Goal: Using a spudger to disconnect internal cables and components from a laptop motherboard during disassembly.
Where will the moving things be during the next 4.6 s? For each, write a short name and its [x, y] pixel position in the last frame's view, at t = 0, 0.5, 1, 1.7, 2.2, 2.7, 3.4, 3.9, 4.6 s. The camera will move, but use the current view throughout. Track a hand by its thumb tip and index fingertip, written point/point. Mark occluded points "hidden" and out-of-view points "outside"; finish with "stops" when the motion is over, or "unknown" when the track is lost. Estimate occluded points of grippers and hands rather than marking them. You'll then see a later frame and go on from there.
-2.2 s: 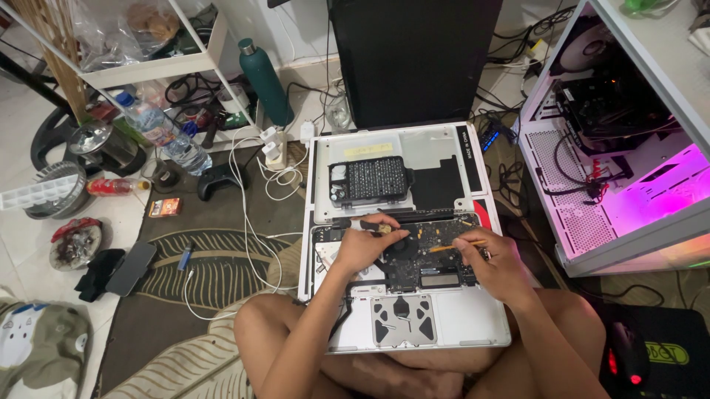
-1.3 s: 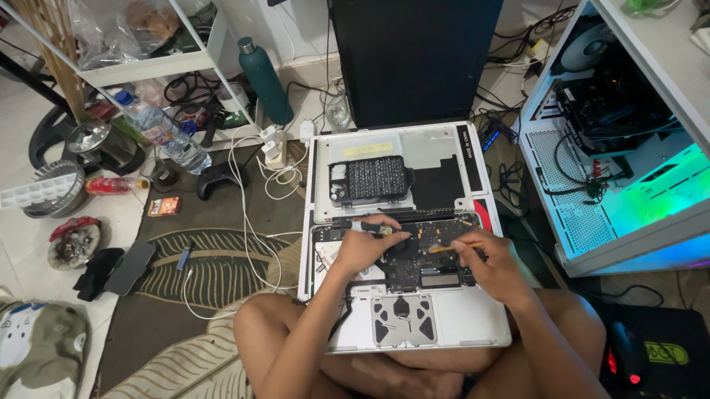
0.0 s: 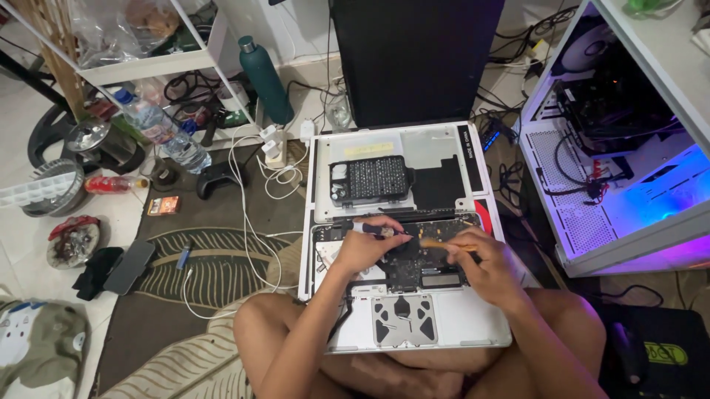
right hand: [449, 250]/[447, 258] [445, 250]/[440, 256] [441, 248]/[438, 253] [442, 248]/[438, 251] [443, 247]/[438, 252] [439, 250]/[434, 251] [441, 246]/[438, 252] stops

